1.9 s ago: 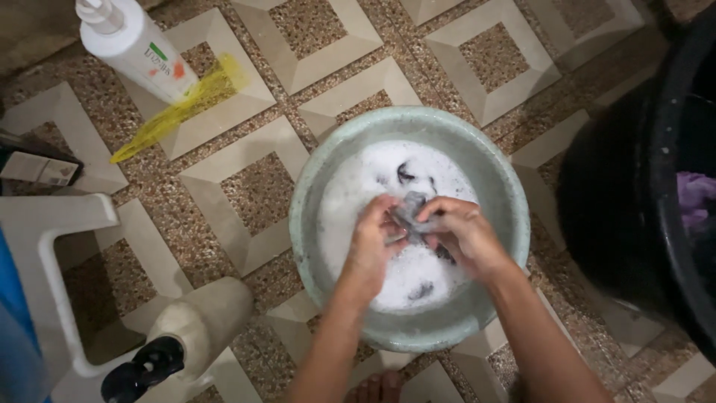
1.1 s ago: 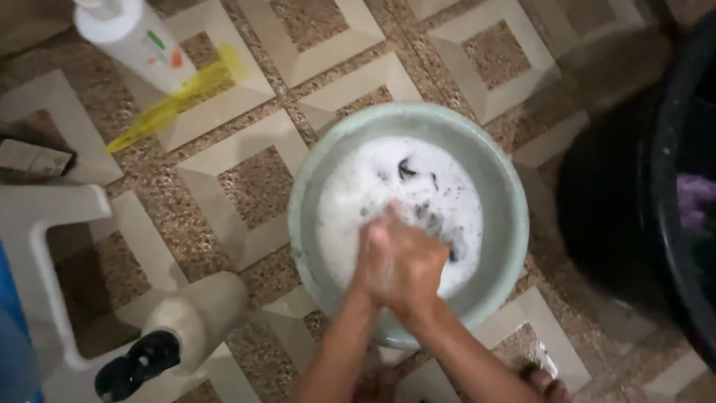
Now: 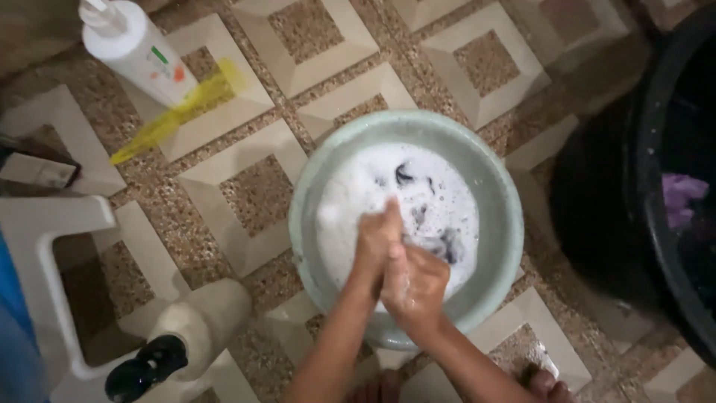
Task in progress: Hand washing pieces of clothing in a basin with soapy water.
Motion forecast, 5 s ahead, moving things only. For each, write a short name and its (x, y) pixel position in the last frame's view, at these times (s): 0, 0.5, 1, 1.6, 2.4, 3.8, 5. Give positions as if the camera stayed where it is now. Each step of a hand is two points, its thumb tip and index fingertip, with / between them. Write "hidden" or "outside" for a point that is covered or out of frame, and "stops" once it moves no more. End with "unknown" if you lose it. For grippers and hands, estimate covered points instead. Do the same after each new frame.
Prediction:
dark patterned garment: hidden hidden hidden hidden hidden (409, 225) (380, 216)
left hand: (394, 202)/(391, 243) (391, 215)/(398, 251) (410, 229)/(407, 244) (384, 233)/(380, 223) (385, 217)/(375, 197) (386, 197)/(410, 233) (374, 223)/(397, 240)
right hand: (397, 244)/(393, 268) (420, 234)/(409, 259) (447, 209)/(395, 217) (391, 254)/(387, 239) (403, 224)/(389, 231) (399, 245)/(400, 252) (386, 230)/(395, 237)

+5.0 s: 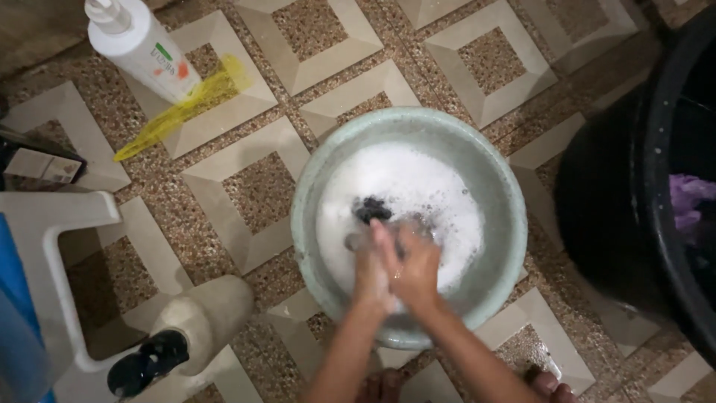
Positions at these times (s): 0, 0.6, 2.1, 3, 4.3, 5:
dark patterned garment: (378, 215) (413, 230) (385, 206) (405, 221) (403, 218) (400, 236)
left hand: (372, 222)/(396, 238) (399, 223)/(389, 239) (323, 192)/(325, 186) (375, 204)/(384, 224) (387, 205)/(409, 218) (362, 208)/(368, 193)
right hand: (383, 229)/(393, 236) (438, 184)/(429, 194) (516, 202)/(512, 190) (396, 242)/(405, 252) (396, 252)/(396, 277) (383, 236)/(386, 219)

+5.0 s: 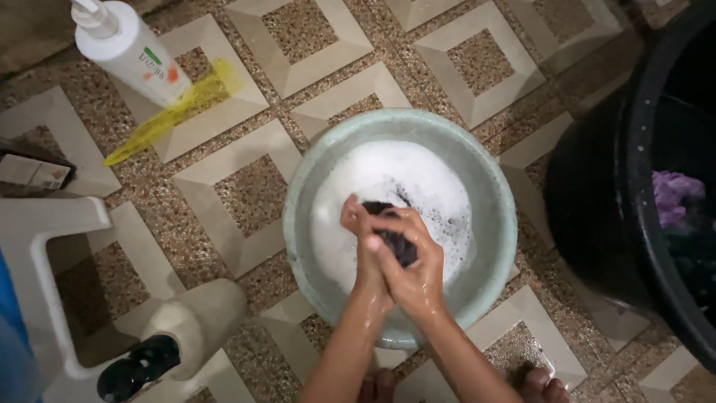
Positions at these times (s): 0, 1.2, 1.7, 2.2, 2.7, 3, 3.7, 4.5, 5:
small black garment: hidden (366, 218) (411, 213) (388, 260) (407, 229) (400, 252) (383, 220) (387, 227) (403, 236)
left hand: (355, 209)/(361, 195) (411, 235)/(393, 203) (384, 203)/(399, 213) (367, 197)/(381, 223) (366, 212)/(352, 204) (380, 248)/(386, 229) (386, 220)/(386, 216) (375, 209)/(391, 236) (399, 218)/(405, 243)
right hand: (377, 237)/(380, 221) (580, 162)/(603, 152) (398, 210)/(413, 196) (374, 244)/(378, 259) (424, 207)/(442, 206) (392, 272)/(396, 221) (392, 232)/(392, 208) (384, 226)/(382, 243) (427, 182)/(427, 210)

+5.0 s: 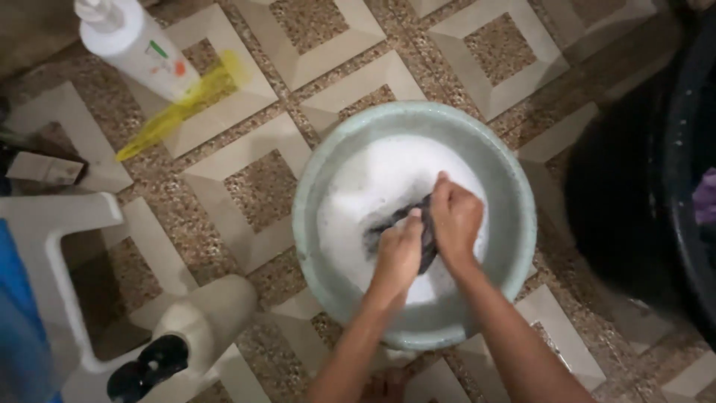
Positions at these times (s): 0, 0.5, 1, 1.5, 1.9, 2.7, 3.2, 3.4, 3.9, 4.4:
small black garment: (416, 232) (387, 226) (412, 231) (424, 230) (413, 247) hidden hidden hidden hidden hidden
pale green basin: (414, 224) (414, 224) (414, 224) (414, 224) (414, 224) (398, 231) (561, 364) outside outside (658, 367)
large black tub: (665, 185) (665, 185) (665, 185) (665, 185) (665, 185) (665, 185) (665, 185) (665, 185) (665, 185) (681, 165)
left hand: (413, 213)/(418, 239) (363, 210)/(382, 203) (401, 199)/(407, 196) (371, 187)/(369, 170) (394, 211)/(419, 220) (334, 200)/(314, 186) unknown
right hand: (443, 175)/(442, 206) (373, 222)/(380, 213) (425, 209)/(426, 192) (398, 221)/(425, 183) (430, 217)/(414, 239) (530, 296)/(551, 272) outside outside outside outside

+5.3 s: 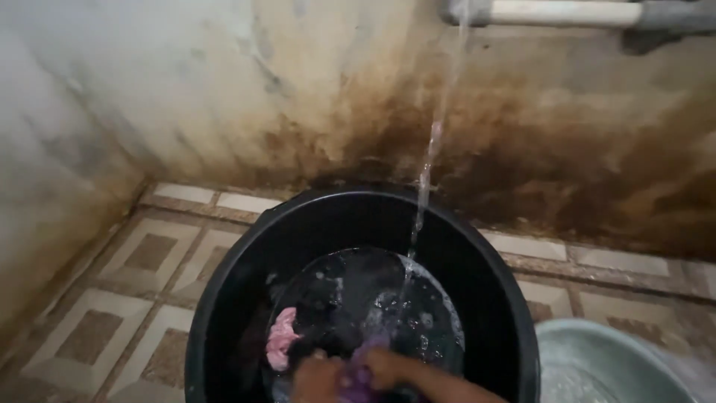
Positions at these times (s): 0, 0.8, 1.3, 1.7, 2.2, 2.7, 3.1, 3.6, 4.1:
purple garment: (360, 375) (383, 302) (371, 303) (368, 319) (375, 351) (377, 311) (370, 306) (371, 295) (392, 320)
left hand: (338, 371)/(331, 362) (357, 355)/(330, 323) (349, 342)/(342, 320) (335, 326)/(332, 324) (371, 341)/(366, 318) (350, 301)/(346, 281) (368, 353)/(368, 324) (356, 336)/(351, 320) (349, 297)/(352, 286)
right hand: (366, 377)/(356, 367) (372, 303)/(369, 281) (346, 330)/(345, 296) (357, 358)/(353, 342) (386, 305)/(387, 317) (399, 284)/(389, 271) (393, 332)/(372, 320) (386, 332)/(371, 317) (422, 309)/(394, 304)

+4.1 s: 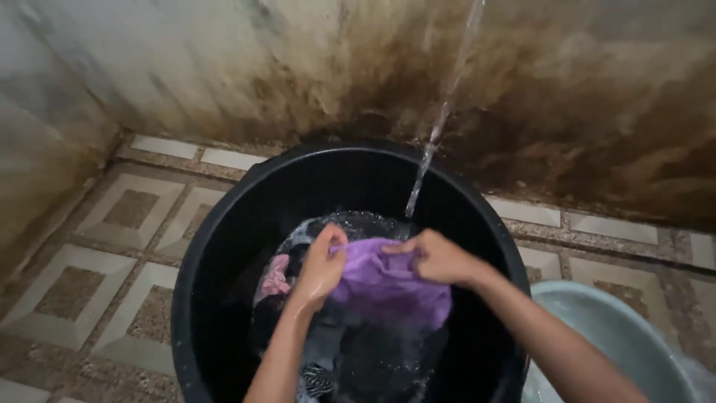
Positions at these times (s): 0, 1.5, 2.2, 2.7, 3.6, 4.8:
pale green basin: (599, 349) (599, 349) (599, 349) (599, 349) (599, 349) (574, 349)
purple garment: (387, 282) (339, 290) (334, 307) (302, 334) (375, 348) hidden
left hand: (341, 257)/(343, 245) (280, 255)/(280, 256) (264, 274)/(308, 277) (278, 268)/(319, 277) (366, 336)/(355, 338) outside/(629, 401)
right hand: (420, 271)/(390, 265) (388, 268)/(379, 275) (303, 299)/(321, 250) outside (372, 318)/(366, 328) unknown

